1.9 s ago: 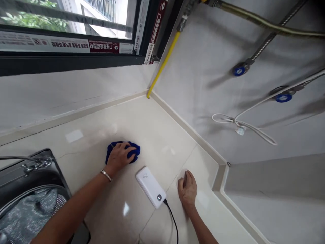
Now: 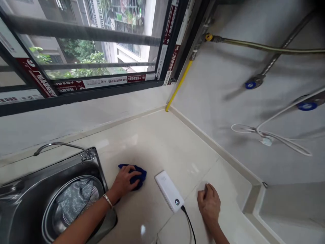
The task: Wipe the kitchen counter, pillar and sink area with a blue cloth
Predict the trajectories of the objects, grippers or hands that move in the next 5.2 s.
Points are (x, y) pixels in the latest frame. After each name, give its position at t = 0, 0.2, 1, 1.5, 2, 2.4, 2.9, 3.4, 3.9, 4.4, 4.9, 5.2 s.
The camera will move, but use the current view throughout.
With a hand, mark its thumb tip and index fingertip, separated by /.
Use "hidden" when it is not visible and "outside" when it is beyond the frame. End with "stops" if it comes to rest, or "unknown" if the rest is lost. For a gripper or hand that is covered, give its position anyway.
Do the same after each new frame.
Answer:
blue cloth: (134, 176) (136, 154) (129, 129) (139, 174) (155, 224) (143, 186) (131, 211) (127, 187) (102, 155) (121, 193) (105, 153) (99, 142)
left hand: (137, 179)/(141, 174) (140, 156)/(142, 151) (136, 128)/(133, 124) (143, 183)/(146, 172) outside/(163, 234) (145, 193)/(149, 184) (132, 222)/(139, 209) (128, 196)/(132, 185) (109, 156)/(106, 149) (122, 204)/(127, 191) (114, 154)/(110, 146) (110, 140)/(96, 136)

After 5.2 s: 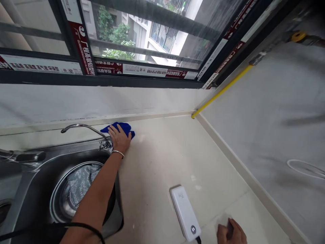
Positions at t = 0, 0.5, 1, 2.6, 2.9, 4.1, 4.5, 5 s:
blue cloth: (119, 131) (127, 133) (138, 169) outside outside hidden hidden hidden
white power bank with black cable: (185, 213) (185, 213) (185, 213) (185, 213) (183, 215) hidden (185, 205) (185, 205)
left hand: (129, 132)/(117, 124) (135, 135)/(130, 127) (142, 178)/(143, 164) outside outside unknown
right hand: (224, 227)/(230, 218) (223, 226)/(230, 218) (224, 226)/(229, 217) (227, 227)/(228, 215) outside/(173, 233) (132, 215)/(137, 193) (136, 208)/(141, 191) (137, 207)/(141, 193)

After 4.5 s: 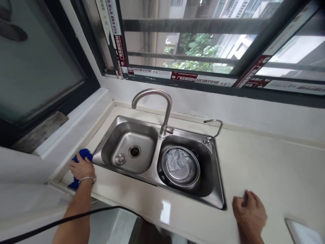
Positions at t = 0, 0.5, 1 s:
blue cloth: (81, 166) (103, 182) (163, 205)
left hand: (86, 157)/(78, 154) (111, 178)/(106, 170) (168, 211)/(175, 200)

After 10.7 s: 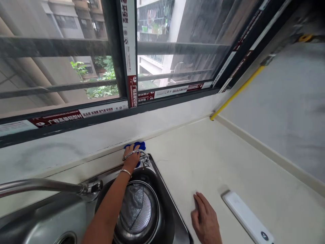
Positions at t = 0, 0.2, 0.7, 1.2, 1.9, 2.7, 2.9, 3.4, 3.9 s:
blue cloth: (135, 150) (142, 146) (121, 160) (118, 162) (135, 180) (126, 158) (124, 195) (28, 216) (89, 168)
left hand: (139, 151)/(139, 146) (145, 149)/(147, 144) (125, 164)/(126, 155) (123, 165)/(124, 156) (134, 183)/(135, 172) (127, 171)/(123, 156) (119, 192)/(121, 187) (32, 212)/(22, 209) (94, 170)/(97, 166)

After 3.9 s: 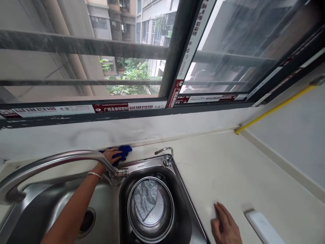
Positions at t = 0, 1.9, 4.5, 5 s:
blue cloth: (117, 154) (159, 221) (195, 187) (176, 147)
left hand: (121, 156)/(123, 154) (158, 216)/(154, 202) (123, 186)/(114, 190) (122, 186)/(114, 190)
right hand: (215, 219)/(215, 206) (208, 236)/(203, 211) (193, 199)/(191, 188) (170, 152)/(169, 143)

